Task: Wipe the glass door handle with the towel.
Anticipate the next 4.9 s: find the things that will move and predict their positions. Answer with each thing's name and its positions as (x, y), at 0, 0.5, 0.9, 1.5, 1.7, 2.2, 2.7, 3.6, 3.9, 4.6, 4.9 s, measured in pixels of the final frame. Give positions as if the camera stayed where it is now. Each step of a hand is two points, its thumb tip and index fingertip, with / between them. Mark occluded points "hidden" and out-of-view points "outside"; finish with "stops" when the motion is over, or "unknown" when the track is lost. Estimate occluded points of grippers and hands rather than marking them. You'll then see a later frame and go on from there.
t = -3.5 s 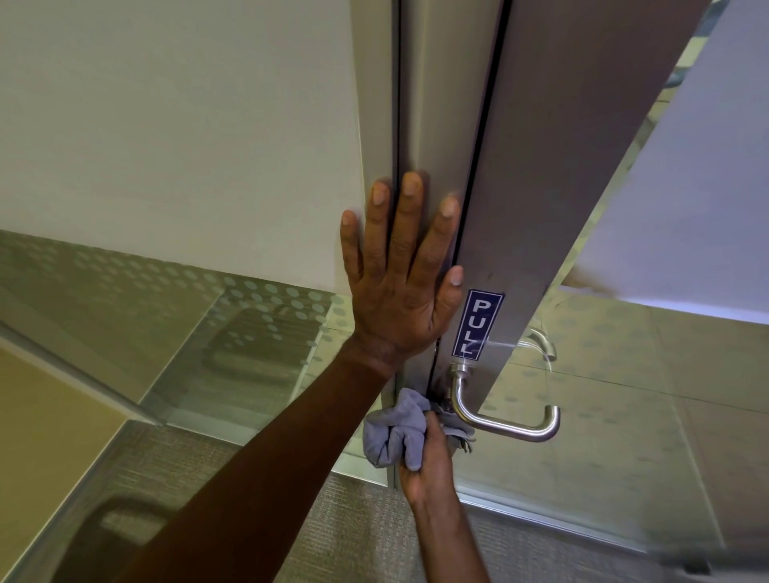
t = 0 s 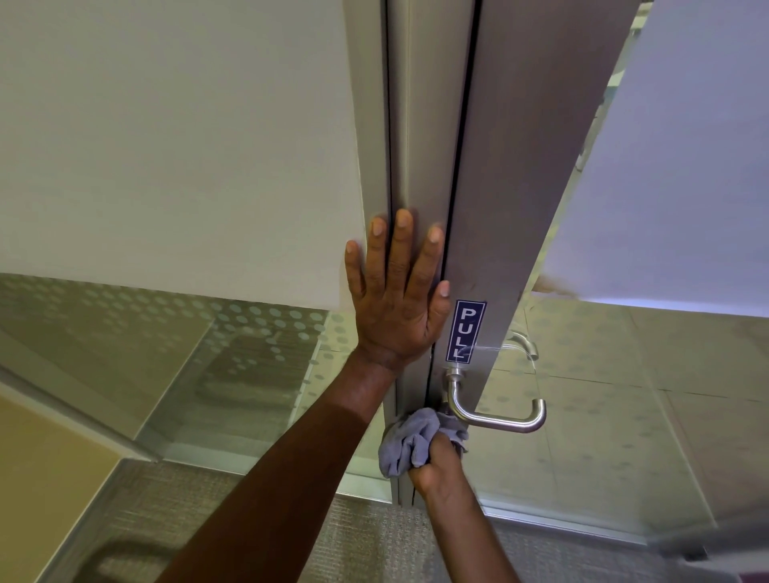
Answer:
grey towel: (416, 439) (432, 473) (474, 367) (463, 394) (463, 393) (466, 398) (452, 430) (460, 396) (453, 424) (471, 400) (470, 409)
right hand: (449, 401)/(433, 372) (441, 490)/(460, 459) (444, 438)/(450, 392) (428, 423)/(429, 401) (433, 414)/(429, 388) (434, 427)/(440, 403) (419, 441)/(410, 417) (436, 425)/(446, 406) (456, 471)/(457, 446) (454, 443)/(445, 387) (478, 441)/(445, 394)

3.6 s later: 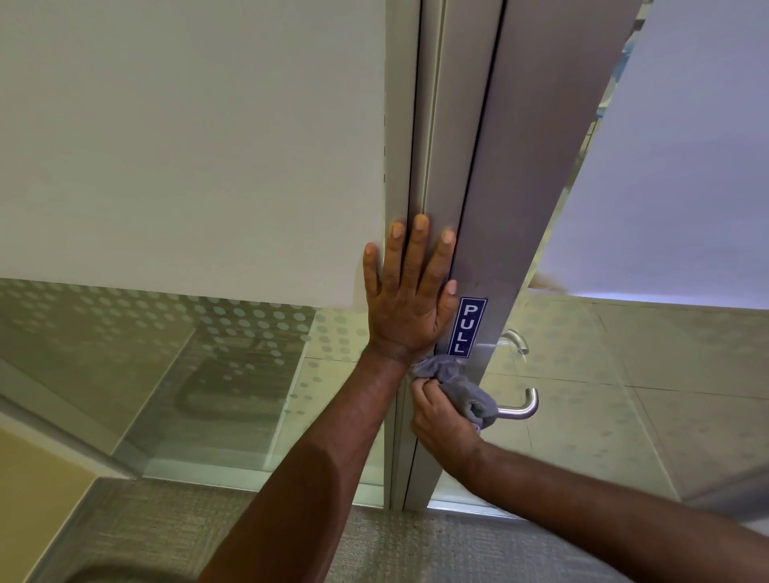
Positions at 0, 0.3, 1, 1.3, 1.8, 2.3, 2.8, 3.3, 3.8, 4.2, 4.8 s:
grey towel: (460, 388) (452, 417) (472, 391) (472, 399) (520, 409) (477, 470) (419, 432) (428, 443) (449, 466) (467, 371) (460, 418)
right hand: (439, 416)/(448, 398) (457, 460)/(457, 437) (458, 432)/(447, 380) (480, 429)/(448, 386) (540, 429)/(523, 404) (466, 470)/(462, 466) (418, 427)/(418, 423) (488, 445)/(488, 433) (442, 469)/(436, 460) (472, 427)/(470, 370) (463, 451)/(440, 426)

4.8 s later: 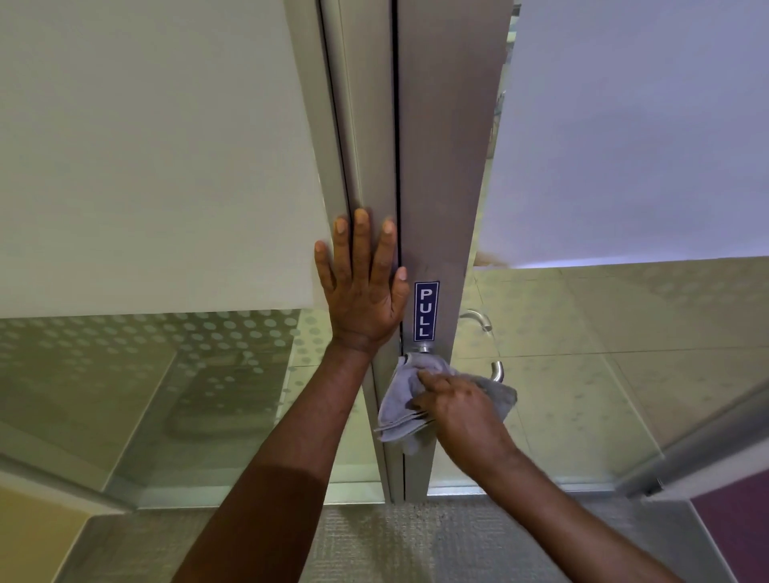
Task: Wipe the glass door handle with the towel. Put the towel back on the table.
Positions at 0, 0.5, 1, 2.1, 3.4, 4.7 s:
grey towel: (430, 397) (496, 426) (527, 453) outside hidden hidden
left hand: (399, 264)/(382, 220) (413, 296)/(384, 251) (501, 423)/(492, 411) outside unknown
right hand: (436, 427)/(412, 407) (519, 417)/(503, 405) (550, 439)/(506, 417) outside unknown

